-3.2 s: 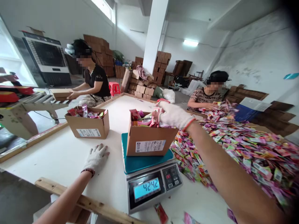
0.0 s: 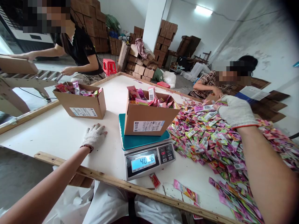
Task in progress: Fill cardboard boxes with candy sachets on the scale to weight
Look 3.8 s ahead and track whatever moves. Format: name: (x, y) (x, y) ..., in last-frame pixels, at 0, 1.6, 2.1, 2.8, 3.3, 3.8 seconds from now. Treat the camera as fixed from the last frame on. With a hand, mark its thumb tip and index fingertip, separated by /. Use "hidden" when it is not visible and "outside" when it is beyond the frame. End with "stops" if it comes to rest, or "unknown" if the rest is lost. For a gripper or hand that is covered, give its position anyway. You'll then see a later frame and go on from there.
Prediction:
labelled cardboard box of sachets: (149, 115) hidden hidden (91, 102) (90, 99) (90, 99)
plain cardboard box of sachets: (213, 100) (213, 100) (174, 93) (171, 94) (155, 117) (155, 117)

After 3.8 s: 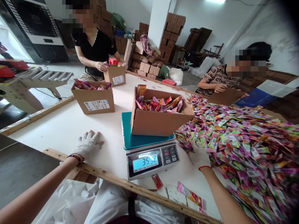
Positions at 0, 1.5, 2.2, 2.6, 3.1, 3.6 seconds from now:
handful of candy sachets: hidden hidden (178, 100) (186, 98) hidden hidden
pink candy sachet: hidden hidden hidden (221, 96) (179, 95) (178, 98)

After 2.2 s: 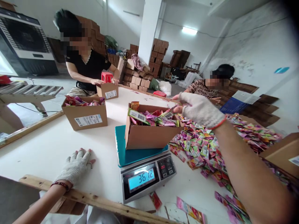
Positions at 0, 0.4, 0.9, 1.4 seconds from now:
handful of candy sachets: (168, 113) (175, 111) hidden hidden
pink candy sachet: hidden (204, 107) (169, 107) (168, 109)
right hand: (173, 109)/(173, 102) (199, 109)/(199, 110) (170, 85)/(167, 83) (179, 155)/(179, 156)

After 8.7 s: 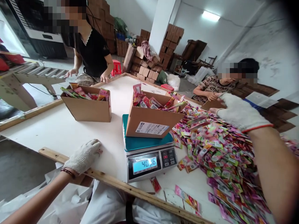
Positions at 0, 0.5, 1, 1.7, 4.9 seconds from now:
green and pink candy sachet: hidden (173, 104) (198, 95) (190, 95) hidden
red candy sachet: hidden hidden (162, 89) (146, 74) hidden
left hand: (100, 149)/(100, 150) (110, 108)/(108, 103) (167, 83)/(157, 83) (163, 68)/(154, 77) (102, 135)/(101, 132)
right hand: (211, 109)/(210, 98) (175, 105)/(174, 104) (205, 96)/(204, 103) (201, 96)/(196, 101) (189, 152)/(188, 150)

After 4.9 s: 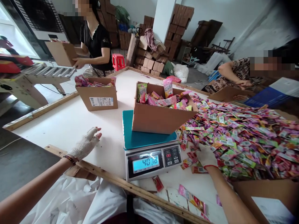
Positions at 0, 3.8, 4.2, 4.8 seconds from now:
left hand: (101, 133)/(102, 130) (98, 143)/(98, 143) stops
right hand: (196, 150)/(194, 148) (180, 86)/(172, 84) unknown

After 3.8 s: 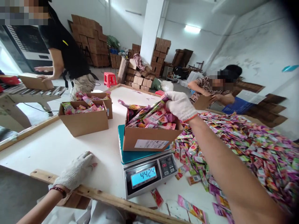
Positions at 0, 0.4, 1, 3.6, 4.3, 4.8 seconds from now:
bunch of pink and green sachets: hidden hidden hidden (141, 88) (182, 98) hidden
left hand: (94, 161)/(93, 161) (94, 161)/(93, 161) (94, 162)/(93, 161) (93, 162)/(92, 162) (94, 162)/(92, 163) (96, 118)/(94, 114)

